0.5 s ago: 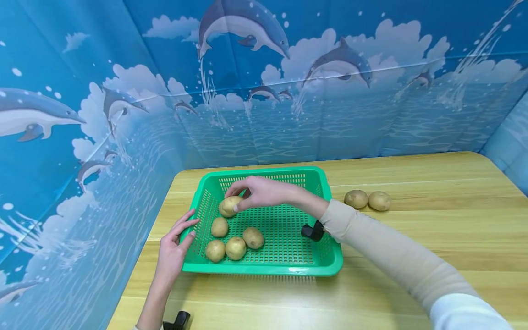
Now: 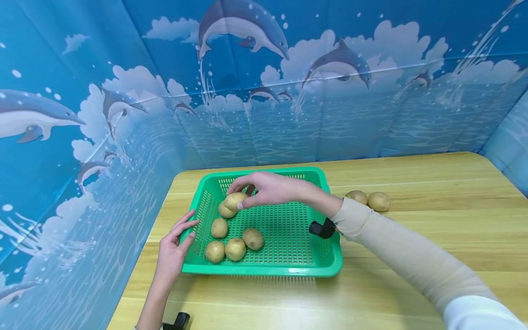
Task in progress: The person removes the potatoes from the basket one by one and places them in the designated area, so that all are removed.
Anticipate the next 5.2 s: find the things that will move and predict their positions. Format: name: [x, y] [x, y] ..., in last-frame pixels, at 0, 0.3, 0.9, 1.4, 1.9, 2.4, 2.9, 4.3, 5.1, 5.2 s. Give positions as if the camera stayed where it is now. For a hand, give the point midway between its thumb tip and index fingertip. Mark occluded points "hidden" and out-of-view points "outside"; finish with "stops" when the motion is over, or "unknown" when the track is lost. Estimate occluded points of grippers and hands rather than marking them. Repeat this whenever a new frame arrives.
oval yellow potato: [236, 201] [240, 197] [260, 192] [276, 189] [291, 188] [305, 187] [322, 187] [370, 190] [398, 193] [400, 193]
right hand: [241, 202] [246, 198] [266, 192] [283, 188] [298, 187] [313, 186] [331, 184] [379, 188] [405, 192] [408, 192]

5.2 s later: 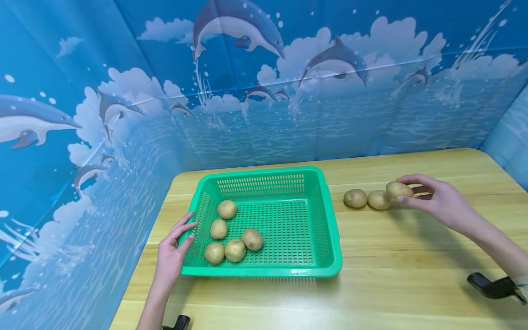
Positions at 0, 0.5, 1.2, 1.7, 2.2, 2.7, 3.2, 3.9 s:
oval yellow potato: [399, 192] [407, 195] [405, 199] [404, 202] [404, 203] [403, 200] stops
right hand: [407, 190] [413, 194] [408, 198] [406, 201] [406, 201] [405, 199] [408, 194] [384, 187]

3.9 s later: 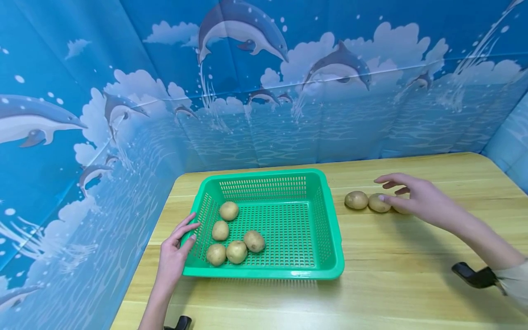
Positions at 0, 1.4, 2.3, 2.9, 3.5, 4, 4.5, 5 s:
large brownish potato: [254, 242] [254, 242] [254, 242] [254, 242] [253, 241] [254, 240] [251, 237] [245, 230]
right hand: [386, 190] [305, 211] [273, 221] [258, 228] [259, 245] [260, 245] [259, 243] [254, 236]

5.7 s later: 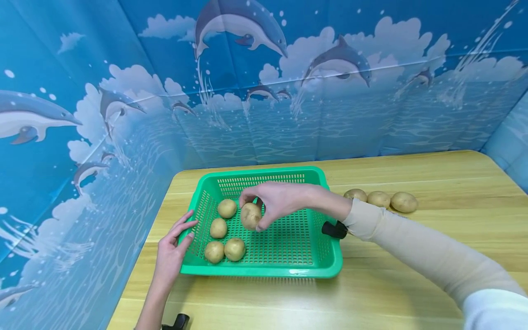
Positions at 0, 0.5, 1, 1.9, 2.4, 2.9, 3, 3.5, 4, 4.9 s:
large brownish potato: [251, 216] [264, 211] [283, 202] [323, 191] [347, 191] [369, 192] [374, 192] [398, 193] [419, 194] [436, 202]
right hand: [259, 221] [272, 214] [292, 206] [329, 195] [354, 194] [375, 194] [380, 193] [402, 193] [423, 194] [440, 203]

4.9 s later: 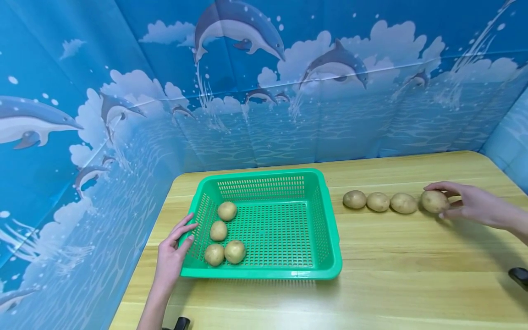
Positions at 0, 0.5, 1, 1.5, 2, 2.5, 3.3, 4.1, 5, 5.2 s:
right hand: [438, 203] [435, 205] [433, 204] [432, 203] [426, 189] [402, 189] [364, 189] [330, 198] [285, 210] [273, 207]

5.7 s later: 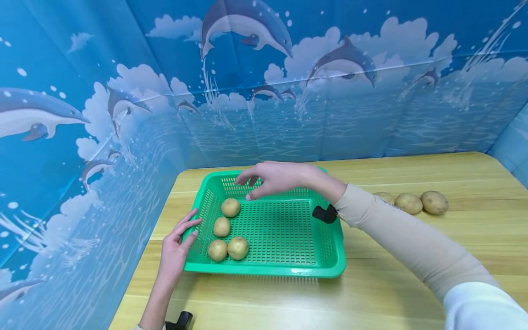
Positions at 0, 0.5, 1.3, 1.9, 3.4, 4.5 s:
right hand: [249, 192] [237, 193] [233, 208] [234, 211] [227, 209] [238, 203]

